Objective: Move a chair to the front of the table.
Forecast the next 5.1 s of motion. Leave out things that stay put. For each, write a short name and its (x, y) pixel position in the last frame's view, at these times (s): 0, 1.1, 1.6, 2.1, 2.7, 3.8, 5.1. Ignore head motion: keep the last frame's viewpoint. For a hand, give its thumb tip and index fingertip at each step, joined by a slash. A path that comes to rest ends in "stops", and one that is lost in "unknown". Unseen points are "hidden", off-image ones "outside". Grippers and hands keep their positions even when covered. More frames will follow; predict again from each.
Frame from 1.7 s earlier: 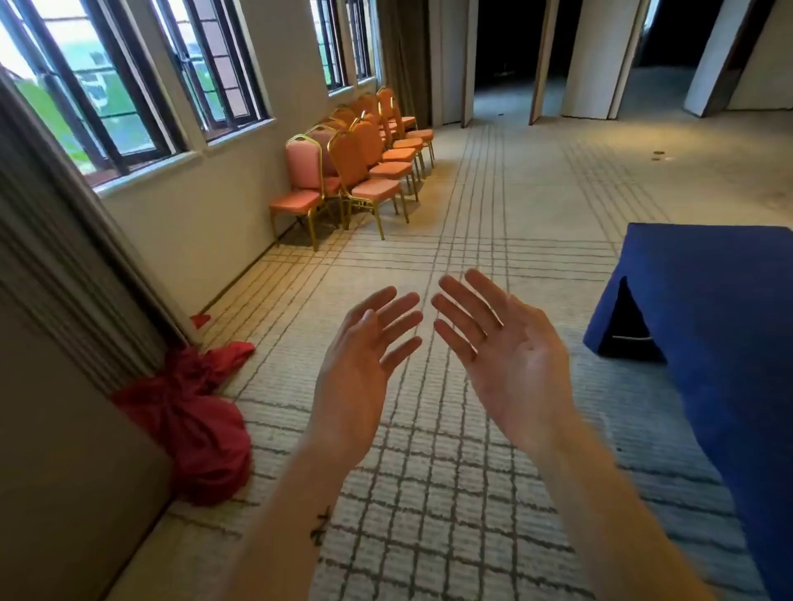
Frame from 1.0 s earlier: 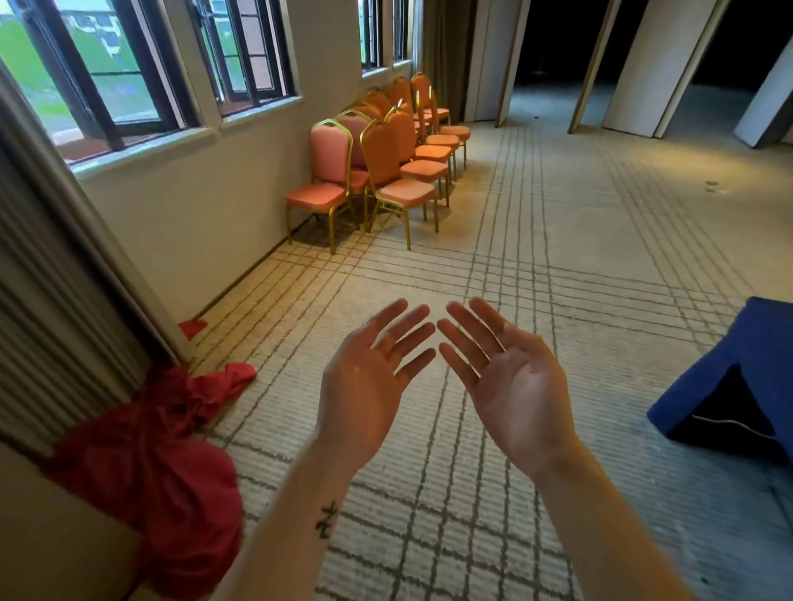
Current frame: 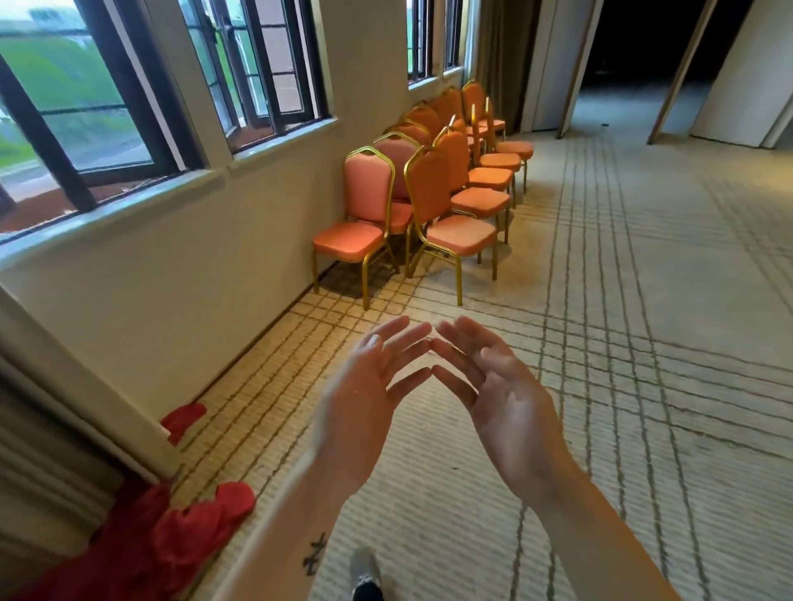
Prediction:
orange padded chair with gold frame: (449, 223) (449, 223) (449, 223) (449, 223) (449, 223) (443, 231) (472, 239)
left hand: (380, 336)/(410, 317) (387, 160)/(388, 140) (389, 146)/(390, 133) (386, 131)/(386, 120) (401, 126)/(403, 119) (416, 146)/(422, 144) (480, 141)/(485, 139)
right hand: (481, 348)/(454, 319) (401, 158)/(403, 137) (398, 144)/(400, 128) (391, 129)/(393, 119) (406, 128)/(408, 123) (416, 144)/(420, 142) (472, 139)/(477, 135)

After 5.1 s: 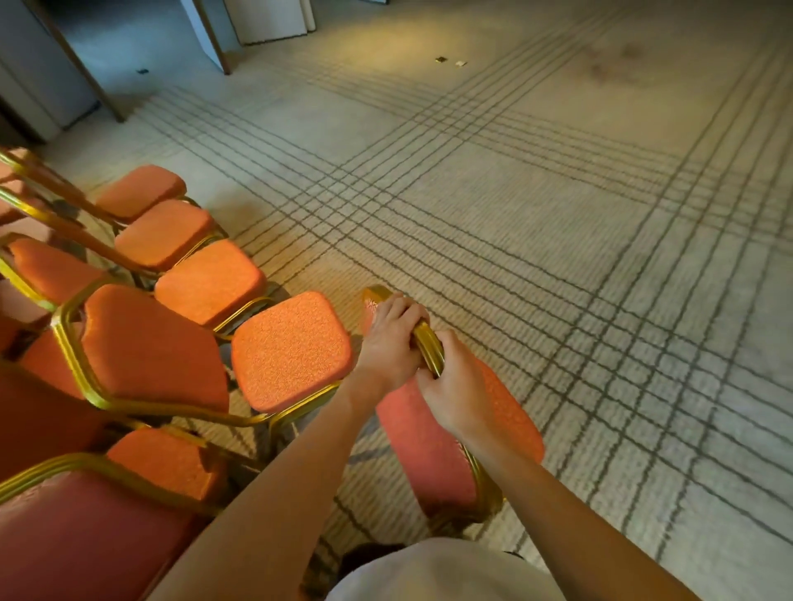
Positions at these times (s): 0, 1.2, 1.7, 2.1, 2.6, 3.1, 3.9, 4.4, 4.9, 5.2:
orange padded chair with gold frame: (440, 434) (507, 417) (491, 421) (510, 435) (598, 459) (694, 463) outside outside outside outside
left hand: (420, 342)/(425, 327) (526, 293)/(511, 292) (510, 310)/(490, 307) (555, 322)/(531, 311) (755, 357)/(726, 336) outside outside outside outside outside
right hand: (418, 371)/(422, 349) (551, 308)/(563, 312) (534, 327)/(549, 333) (583, 338)/(598, 354) (792, 385)/outside outside outside outside outside outside

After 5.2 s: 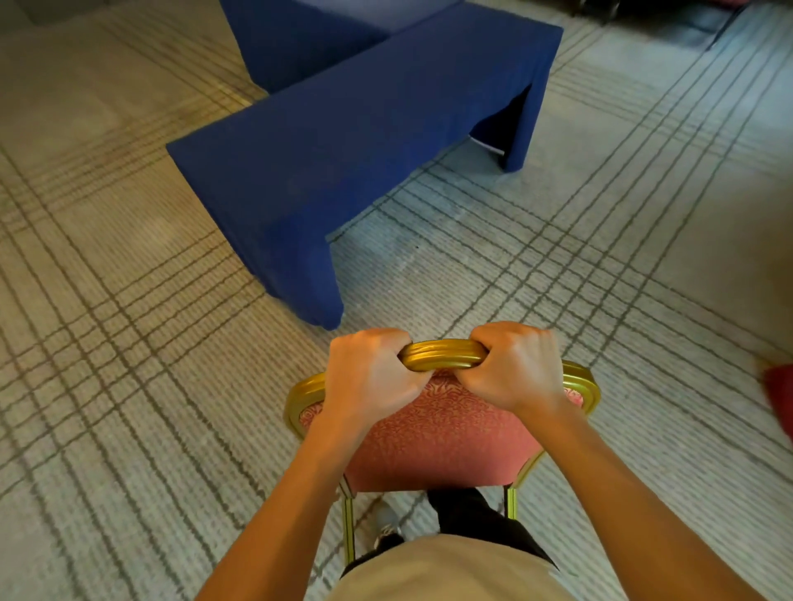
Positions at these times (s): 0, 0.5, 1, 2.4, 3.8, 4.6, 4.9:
orange padded chair with gold frame: (440, 436) (441, 336) (434, 282) (383, 174) (365, 192) (370, 205) (370, 204)
left hand: (427, 353)/(394, 369) (443, 227)/(425, 235) (427, 162)/(411, 165) (361, 66)/(354, 62) (367, 104)/(354, 110) (371, 141)/(362, 136) (370, 138)/(362, 134)
right hand: (460, 351)/(487, 363) (476, 219)/(497, 220) (449, 160)/(465, 163) (372, 53)/(383, 56) (361, 102)/(362, 107) (380, 134)/(373, 142) (379, 135)/(374, 143)

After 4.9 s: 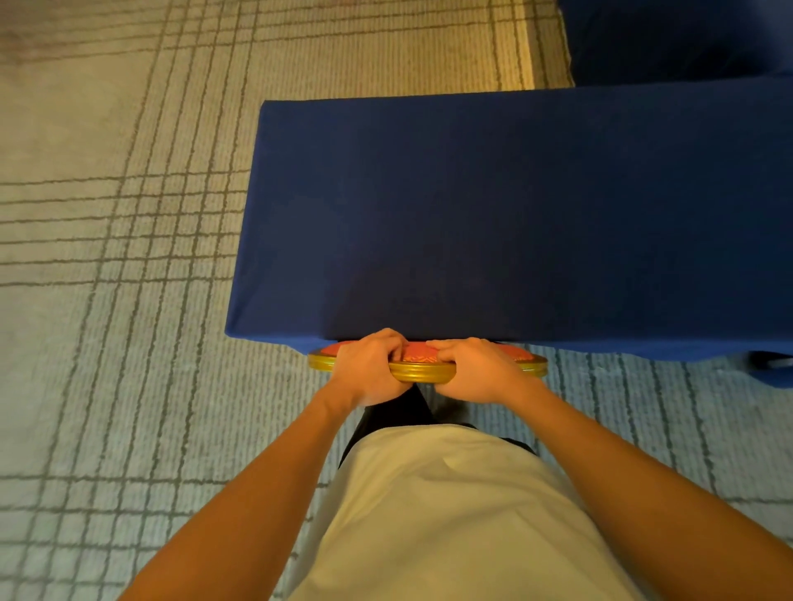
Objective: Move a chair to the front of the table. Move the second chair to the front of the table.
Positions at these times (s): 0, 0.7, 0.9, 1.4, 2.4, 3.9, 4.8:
orange padded chair with gold frame: (424, 362) (458, 345) (458, 345) (458, 345) hidden hidden hidden
left hand: (412, 378)/(398, 369) (345, 394)/(345, 372) (245, 444)/(243, 416) outside outside outside unknown
right hand: (433, 385)/(428, 373) (343, 393)/(341, 378) (234, 451)/(232, 427) outside outside outside unknown

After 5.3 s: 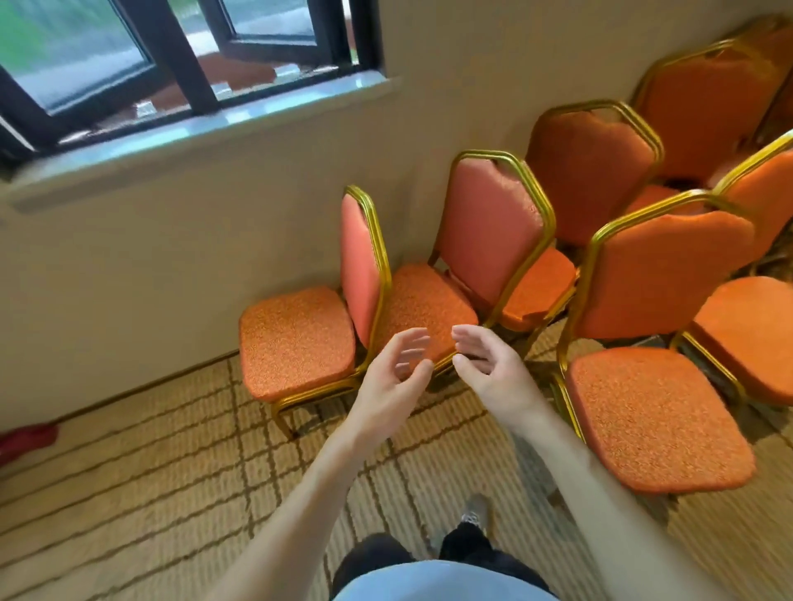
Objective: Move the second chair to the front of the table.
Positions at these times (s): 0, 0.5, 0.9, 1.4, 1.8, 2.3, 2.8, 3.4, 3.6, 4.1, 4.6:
orange padded chair with gold frame: (328, 322) (328, 322) (328, 322) (332, 315) (332, 320) (288, 321) (282, 329) (245, 336) (233, 335) (209, 347) (210, 380)
left hand: (428, 357)/(428, 329) (386, 275)/(382, 258) (378, 237)/(373, 224) (380, 204)/(366, 200) (372, 211)/(360, 206) (311, 210)/(302, 203) (218, 214)/(205, 212) (122, 233)/(112, 241) (86, 238)/(78, 250) (23, 252)/(26, 265) (37, 293)/(35, 307)
right hand: (455, 355)/(452, 327) (402, 265)/(396, 247) (375, 219)/(371, 204) (375, 200)/(361, 188) (370, 203)/(350, 196) (310, 203)/(298, 199) (220, 206)/(208, 202) (125, 221)/(117, 217) (91, 230)/(83, 225) (30, 236)/(26, 234) (54, 276)/(44, 276)

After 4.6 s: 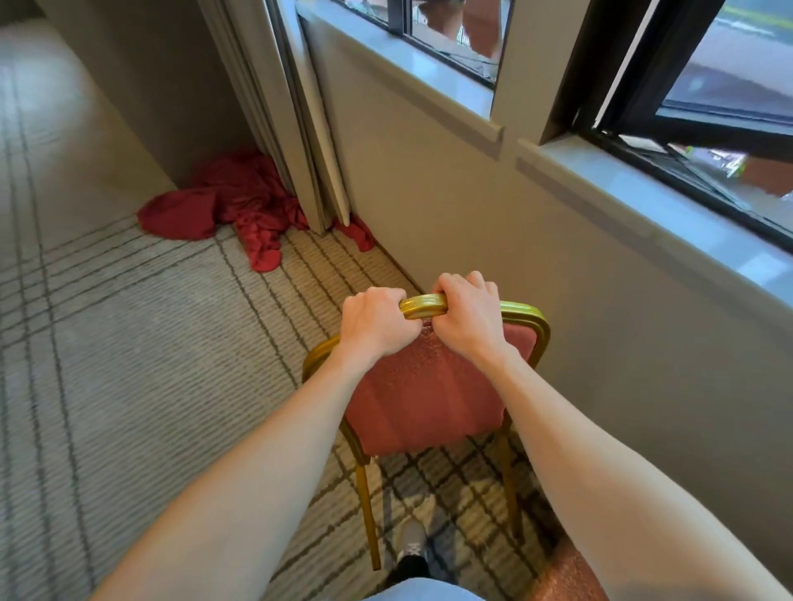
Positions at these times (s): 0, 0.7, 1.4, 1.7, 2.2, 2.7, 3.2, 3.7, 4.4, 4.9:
orange padded chair with gold frame: (428, 394) (433, 391) (426, 337) (416, 329) (354, 315) (260, 299) (155, 272) (33, 276) outside outside
left hand: (416, 315)/(401, 323) (427, 311)/(414, 315) (399, 256)/(392, 261) (386, 257)/(375, 268) (306, 242)/(297, 259) (200, 239)/(183, 249) (72, 228)/(54, 231) outside outside outside
right hand: (444, 309)/(438, 304) (440, 305)/(453, 310) (415, 250)/(429, 257) (399, 251)/(417, 255) (319, 237)/(341, 240) (221, 230)/(242, 226) (94, 217)/(113, 208) outside outside outside

